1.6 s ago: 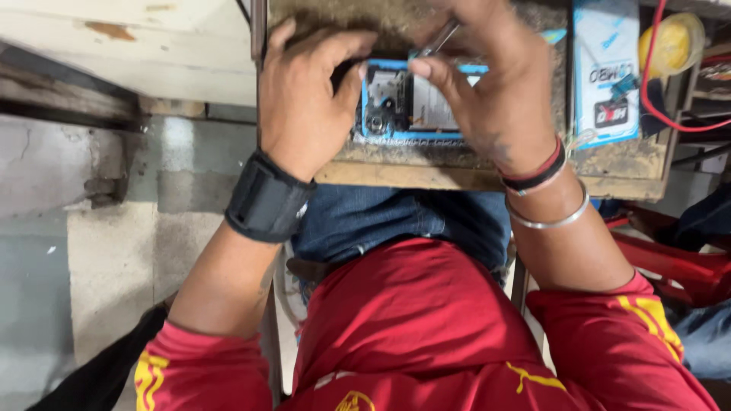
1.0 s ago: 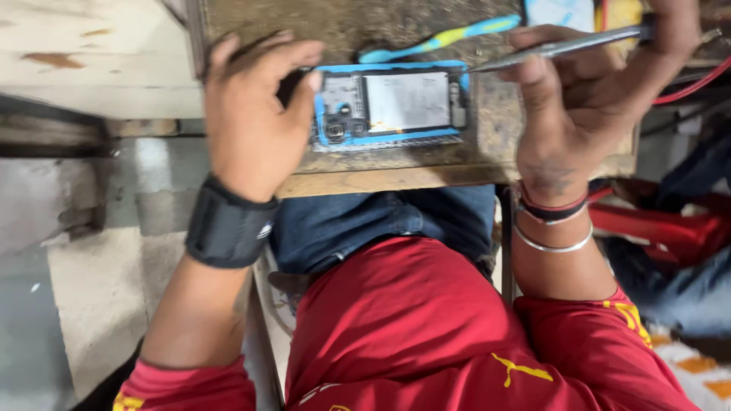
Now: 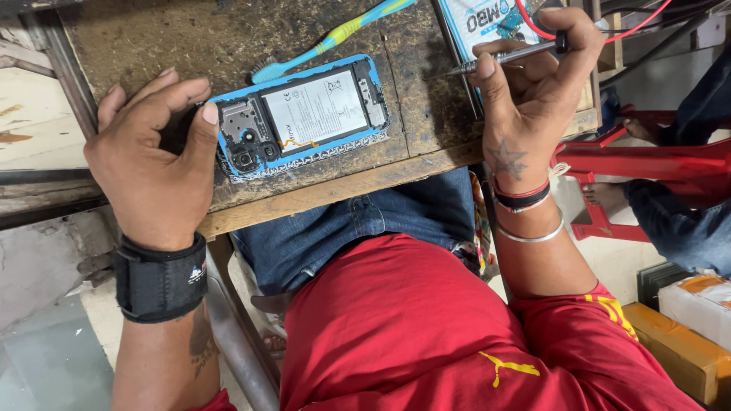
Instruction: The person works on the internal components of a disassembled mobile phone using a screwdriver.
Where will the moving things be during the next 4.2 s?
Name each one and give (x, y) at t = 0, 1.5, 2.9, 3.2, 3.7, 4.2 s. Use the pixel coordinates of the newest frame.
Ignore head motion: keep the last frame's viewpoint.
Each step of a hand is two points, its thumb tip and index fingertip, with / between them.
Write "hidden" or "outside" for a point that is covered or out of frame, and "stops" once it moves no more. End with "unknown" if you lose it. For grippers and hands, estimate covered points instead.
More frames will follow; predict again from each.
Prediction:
silver precision screwdriver: (505, 58) (463, 95) (445, 103) (435, 103) (412, 120) (410, 95)
left hand: (208, 108)/(201, 88) (209, 120)/(202, 94) (213, 121)/(206, 99) (218, 124)/(209, 101) (224, 124)/(216, 103) (202, 120)/(204, 97)
right hand: (480, 59)/(548, 30) (433, 101)/(513, 47) (416, 109)/(478, 58) (413, 106)/(464, 54) (410, 120)/(413, 78) (402, 117)/(409, 63)

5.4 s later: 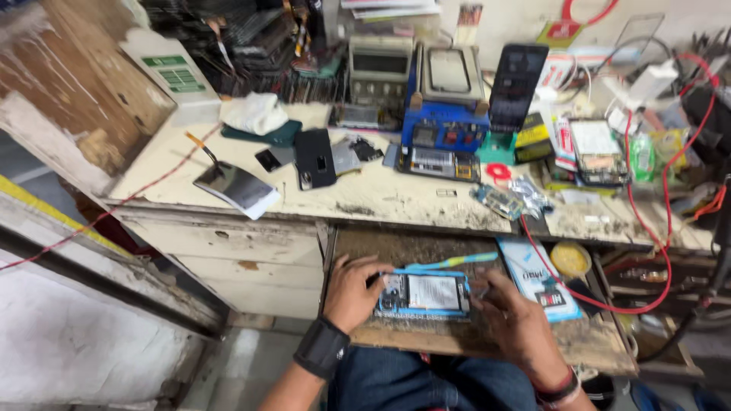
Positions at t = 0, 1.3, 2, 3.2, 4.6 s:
silver precision screwdriver: (484, 292) (490, 287) (483, 282) (550, 329) (467, 276)
left hand: (387, 275)/(390, 267) (393, 268)/(396, 260) (389, 266)/(393, 259) (386, 291)/(392, 283) (405, 304)/(403, 286)
right hand: (480, 300)/(487, 270) (484, 296)/(490, 264) (479, 294)/(486, 261) (554, 334)/(603, 320) (451, 276)/(486, 258)

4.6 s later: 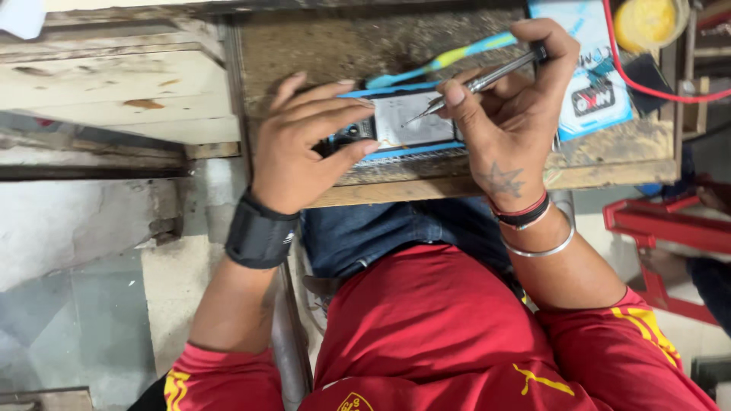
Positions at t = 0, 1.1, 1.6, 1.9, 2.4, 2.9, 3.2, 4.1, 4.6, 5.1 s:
silver precision screwdriver: (480, 83) (428, 115) (438, 111) (550, 70) (543, 66) (542, 64) (541, 66) (488, 72) (481, 83) (473, 85)
left hand: (373, 145)/(367, 115) (367, 140)/(361, 136) (380, 158)/(365, 109) (366, 121)/(357, 93) (358, 107)/(355, 91) (356, 106)/(354, 90) (355, 108)/(354, 92) (339, 111)/(343, 87) (345, 122)/(352, 98) (345, 123)/(349, 102)
right hand: (449, 87)/(520, 40) (400, 120)/(448, 81) (411, 115)/(466, 80) (501, 85)/(593, 38) (517, 88)/(610, 24) (514, 87)/(599, 21) (505, 78)/(578, 29) (470, 95)/(485, 36) (471, 102)/(485, 42) (462, 100)/(472, 43)

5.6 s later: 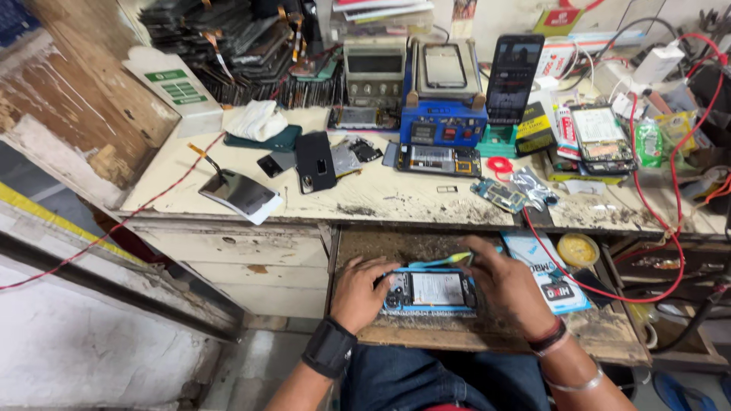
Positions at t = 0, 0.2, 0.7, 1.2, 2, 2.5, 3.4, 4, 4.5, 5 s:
silver precision screwdriver: (469, 260) (470, 259) (471, 260) (469, 259) (473, 262) (548, 269) (572, 296) (580, 289) (547, 288) (537, 291)
left hand: (391, 279)/(396, 266) (393, 278)/(398, 266) (391, 277)/(396, 264) (392, 274)/(396, 261) (390, 275)/(391, 265) (396, 266)/(396, 258) (398, 265)/(398, 253) (408, 281)/(402, 255) (408, 313)/(406, 258) (408, 314)/(407, 258)
right hand: (465, 269)/(471, 238) (463, 265)/(466, 235) (465, 266)/(470, 236) (463, 265)/(470, 237) (461, 269)/(475, 244) (523, 279)/(581, 257) (556, 299)/(607, 282) (564, 294)/(612, 285) (527, 292)/(570, 277) (519, 295)/(555, 277)

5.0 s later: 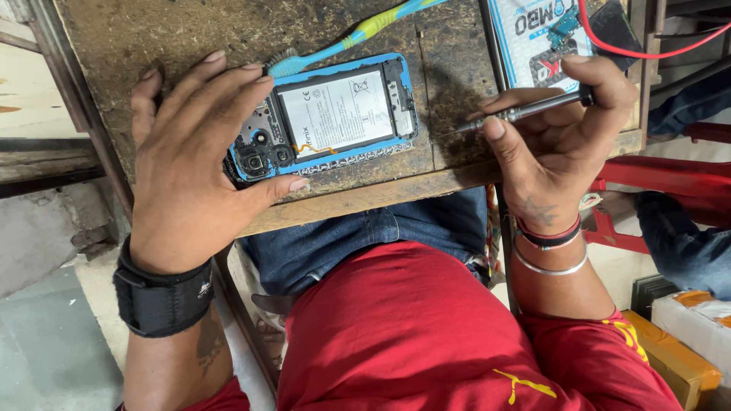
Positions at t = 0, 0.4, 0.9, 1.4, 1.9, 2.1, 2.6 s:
silver precision screwdriver: (525, 111) (545, 100) (391, 105) (367, 113) (352, 137) (349, 142) (353, 151)
left hand: (300, 193)/(266, 84) (300, 192)/(272, 94) (295, 186)/(276, 138) (278, 173)/(264, 165) (281, 175)/(265, 173) (281, 172)/(265, 171) (275, 173)/(272, 175)
right hand: (489, 119)/(569, 79) (519, 114)/(607, 67) (365, 112)/(447, 39) (343, 117)/(417, 58) (333, 144)/(400, 94) (329, 148)/(392, 98) (330, 161)/(371, 118)

